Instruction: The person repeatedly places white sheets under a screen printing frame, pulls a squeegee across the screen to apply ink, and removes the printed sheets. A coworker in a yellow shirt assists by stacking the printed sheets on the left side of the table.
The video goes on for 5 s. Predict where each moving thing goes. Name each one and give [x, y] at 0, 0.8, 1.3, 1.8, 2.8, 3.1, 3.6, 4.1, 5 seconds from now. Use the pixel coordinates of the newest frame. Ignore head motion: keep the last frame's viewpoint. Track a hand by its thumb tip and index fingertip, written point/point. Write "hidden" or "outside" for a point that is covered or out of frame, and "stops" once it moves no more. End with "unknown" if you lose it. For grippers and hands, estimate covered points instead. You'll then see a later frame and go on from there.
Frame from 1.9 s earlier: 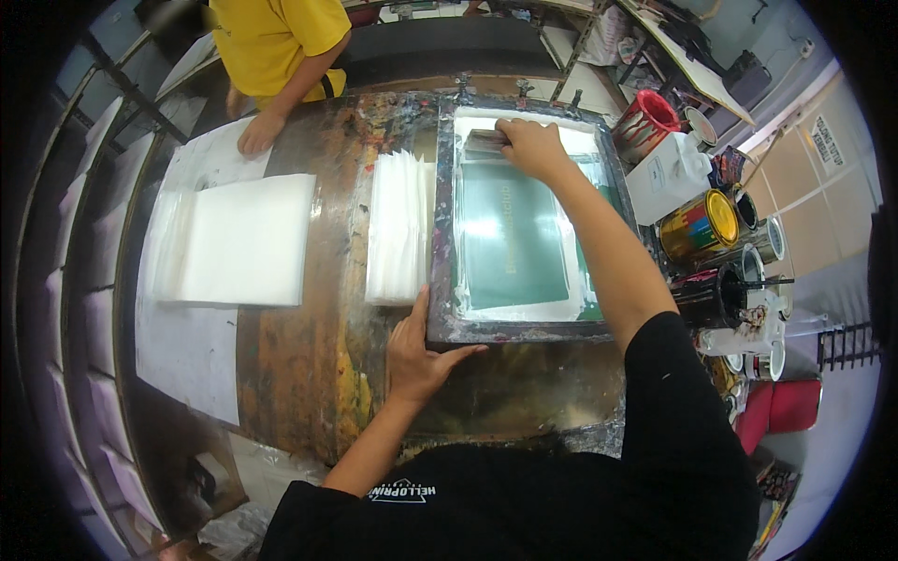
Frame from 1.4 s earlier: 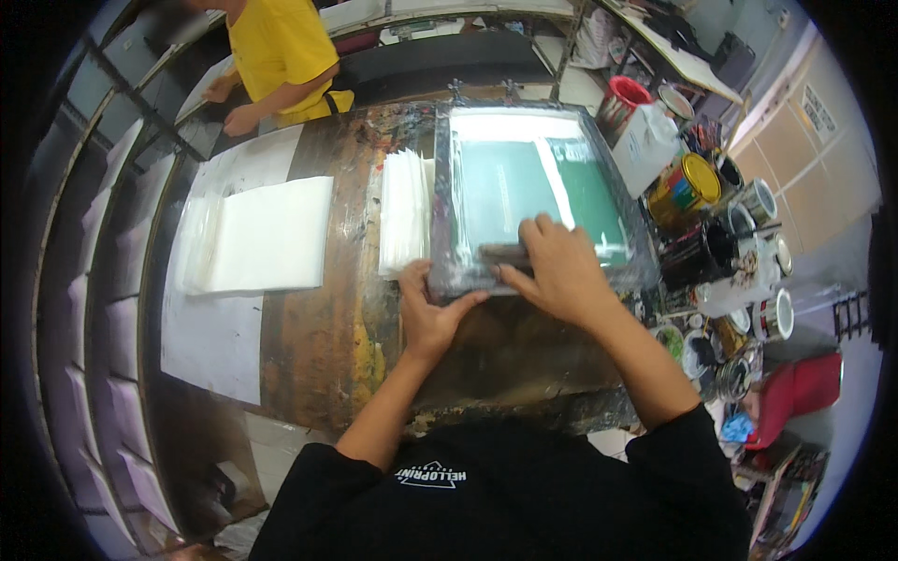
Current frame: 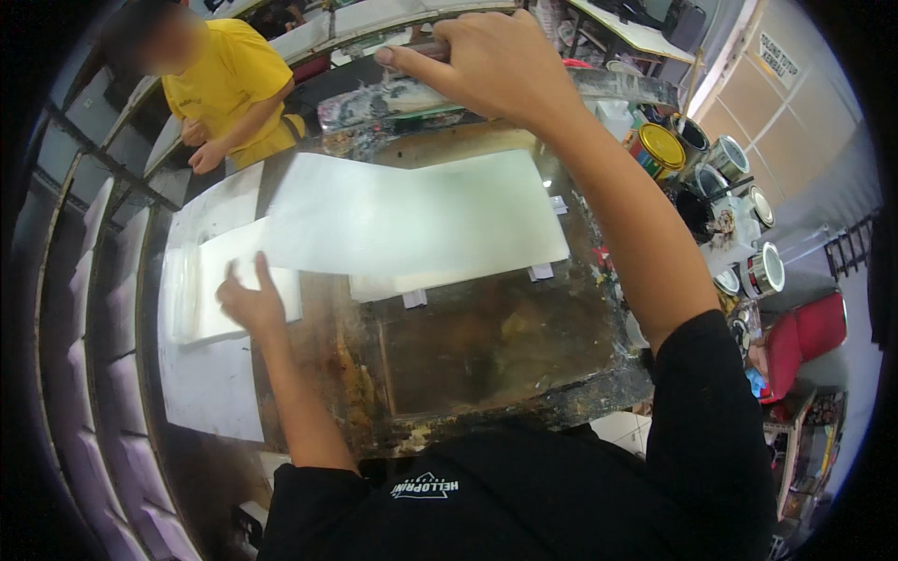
screen printing frame with green mesh: [491, 93] [477, 82] [493, 186] [491, 207] [493, 164] [484, 118] [474, 100] [482, 112] [490, 105]
wooden squeegee: [442, 50] [455, 157] [460, 206] [469, 228] [465, 190] [440, 73] [436, 52] [449, 82] [440, 61]
translucent white sheet: [400, 217] [347, 188] [347, 188] [347, 188] hidden hidden hidden hidden hidden
left hand: [254, 254]/[234, 258] [526, 261]/[517, 229] [454, 272]/[409, 225] [459, 328]/[400, 279] [420, 244]/[369, 214] [408, 278]/[393, 270] [396, 279]/[388, 280] [396, 269]/[386, 269] [404, 224]/[397, 234]
right hand: [384, 66]/[456, 59] [384, 23]/[470, 44] [465, 222]/[474, 185] [481, 237]/[469, 219] [436, 200]/[485, 172] [394, 83]/[466, 78] [395, 57]/[480, 76] [405, 91]/[474, 87] [396, 63]/[469, 71]

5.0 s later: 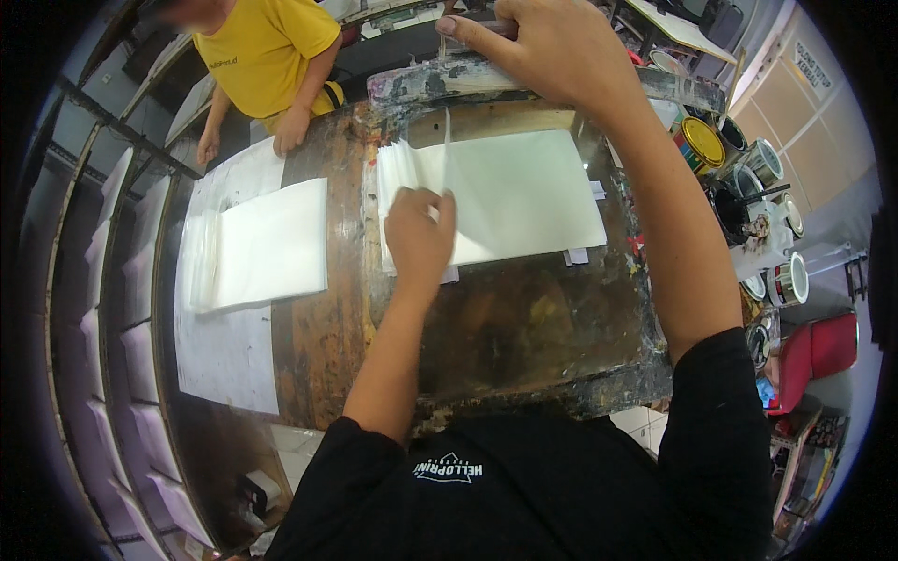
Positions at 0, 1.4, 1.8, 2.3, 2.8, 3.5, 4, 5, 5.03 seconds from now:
screen printing frame with green mesh: [540, 81] [533, 64] [533, 73] [527, 74] [534, 182] [530, 186] [531, 175] [532, 88] [535, 89]
wooden squeegee: [494, 31] hidden hidden hidden [513, 243] [479, 110] [518, 237] [490, 35] [490, 34]
translucent white sheet: [508, 194] [354, 118] [354, 118] hidden hidden hidden hidden hidden hidden
translucent white sheet: hidden [488, 201] [488, 201] [488, 201] hidden hidden hidden [456, 182] [448, 181]
left hand: [440, 198]/[431, 208] [565, 241]/[553, 206] [566, 236]/[557, 204] [566, 231]/[554, 197] [495, 286]/[438, 234] [491, 311]/[433, 255] [483, 274]/[430, 236] [321, 202]/[315, 218] [309, 205]/[291, 218]
right hand: [448, 29]/[521, 45] outside/[516, 15] [449, 1]/[526, 25] [448, 8]/[523, 38] [532, 250]/[521, 226] [487, 117]/[483, 107] [508, 244]/[536, 218] [452, 33]/[529, 48] [452, 35]/[529, 49]

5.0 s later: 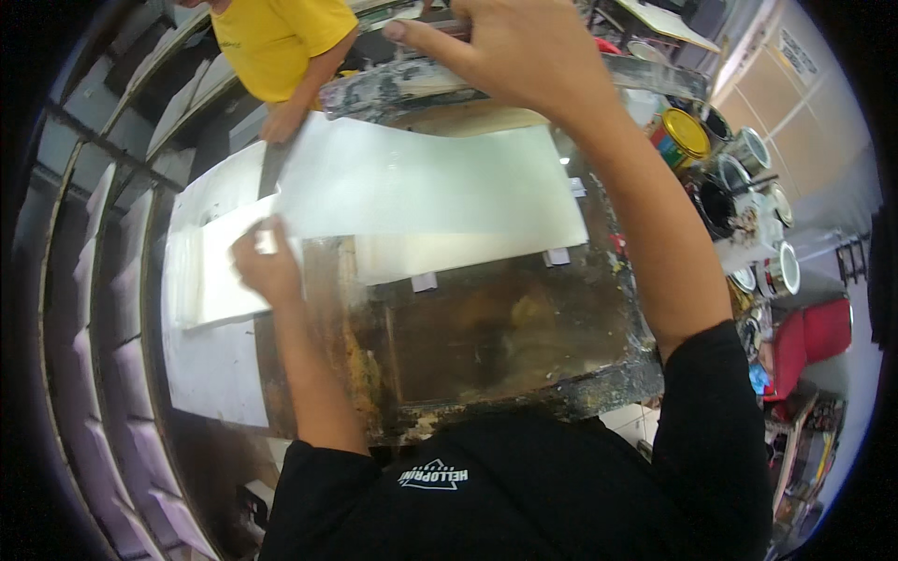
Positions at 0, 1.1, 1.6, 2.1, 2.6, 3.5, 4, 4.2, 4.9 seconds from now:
screen printing frame with green mesh: [505, 81] [505, 46] [495, 50] [509, 148] [503, 183] [505, 164] [493, 73] [494, 67] [507, 77]
wooden squeegee: [452, 28] hidden hidden [474, 156] [479, 208] [491, 218] [483, 160] [479, 133] [459, 30]
translucent white sheet: [418, 182] [316, 128] [316, 128] hidden hidden hidden hidden hidden hidden
translucent white sheet: hidden [474, 208] [474, 208] [474, 208] [474, 208] [474, 208] [474, 208] [474, 208] [447, 186]
left hand: [283, 213]/[266, 226] [537, 235]/[524, 202] [544, 244]/[536, 211] [447, 225]/[389, 171] [469, 308]/[411, 256] [446, 254]/[397, 223] [406, 256]/[385, 249] [400, 253]/[386, 247] [334, 206]/[327, 209]
right hand: [410, 32]/[495, 41] outside/[488, 9] outside/[488, 2] [462, 161]/[487, 124] [493, 215]/[480, 195] [472, 224]/[509, 187] [395, 25]/[489, 40] [399, 17]/[498, 42] [406, 40]/[483, 35]

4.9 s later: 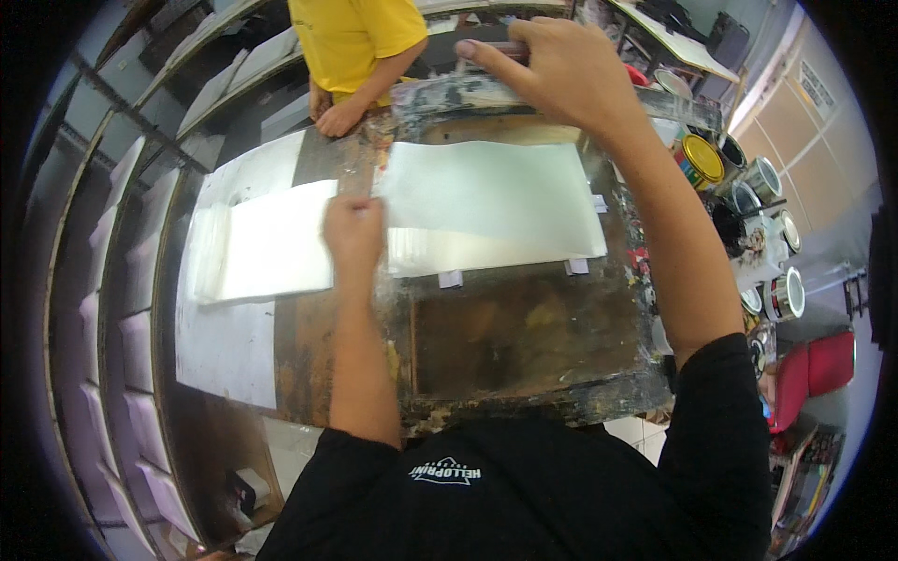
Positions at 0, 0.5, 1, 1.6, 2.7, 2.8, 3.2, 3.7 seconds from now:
screen printing frame with green mesh: [547, 98] [547, 78] [542, 79] [547, 169] [530, 194] [530, 194] [538, 183] [542, 104]
wooden squeegee: [511, 52] hidden hidden hidden [493, 140] [499, 167] [522, 242] [495, 52]
translucent white sheet: [484, 194] [449, 161] [449, 161] [449, 161] hidden hidden hidden hidden
left hand: [370, 203]/[362, 206] [555, 254]/[552, 222] [556, 252]/[554, 222] [481, 233]/[420, 175] [494, 311]/[437, 255] [493, 309]/[437, 255] [488, 265]/[439, 222] [471, 244]/[432, 207]
right hand: [466, 55]/[529, 59] [451, 6]/[524, 39] [456, 19]/[523, 41] [490, 184]/[521, 135] [502, 148]/[498, 136] [509, 178]/[507, 165] [512, 249]/[539, 220] [466, 56]/[523, 69]

